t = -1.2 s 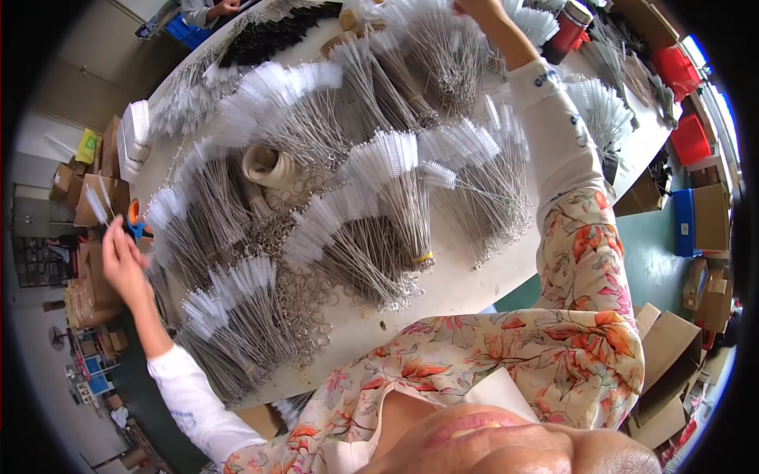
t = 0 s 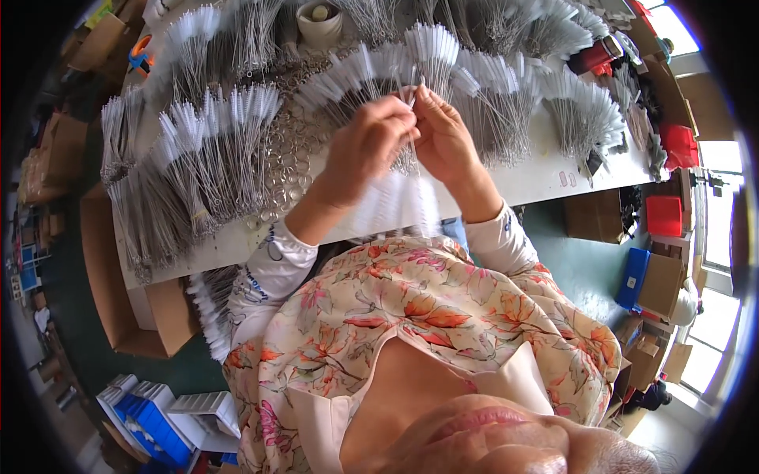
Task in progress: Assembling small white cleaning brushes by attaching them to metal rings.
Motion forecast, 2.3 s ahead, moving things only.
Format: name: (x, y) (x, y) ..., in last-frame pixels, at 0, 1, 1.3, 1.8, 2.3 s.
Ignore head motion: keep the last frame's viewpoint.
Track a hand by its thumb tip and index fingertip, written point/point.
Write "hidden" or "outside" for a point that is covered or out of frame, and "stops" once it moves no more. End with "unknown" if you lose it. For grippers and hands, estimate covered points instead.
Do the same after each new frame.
small bunch of white cleaning brushes: (403, 175) (438, 230) (524, 172) (419, 160) (440, 144)
metal key ring: hidden hidden hidden (336, 149) (331, 165)
left hand: (411, 134)/(408, 124) (395, 218)/(402, 203) (324, 160)/(326, 153) (316, 145)/(333, 146) (324, 169)/(323, 144)
right hand: (435, 90)/(409, 95) (402, 201)/(402, 217) (442, 192)/(444, 188) (380, 157)/(377, 155) (350, 186)/(348, 179)

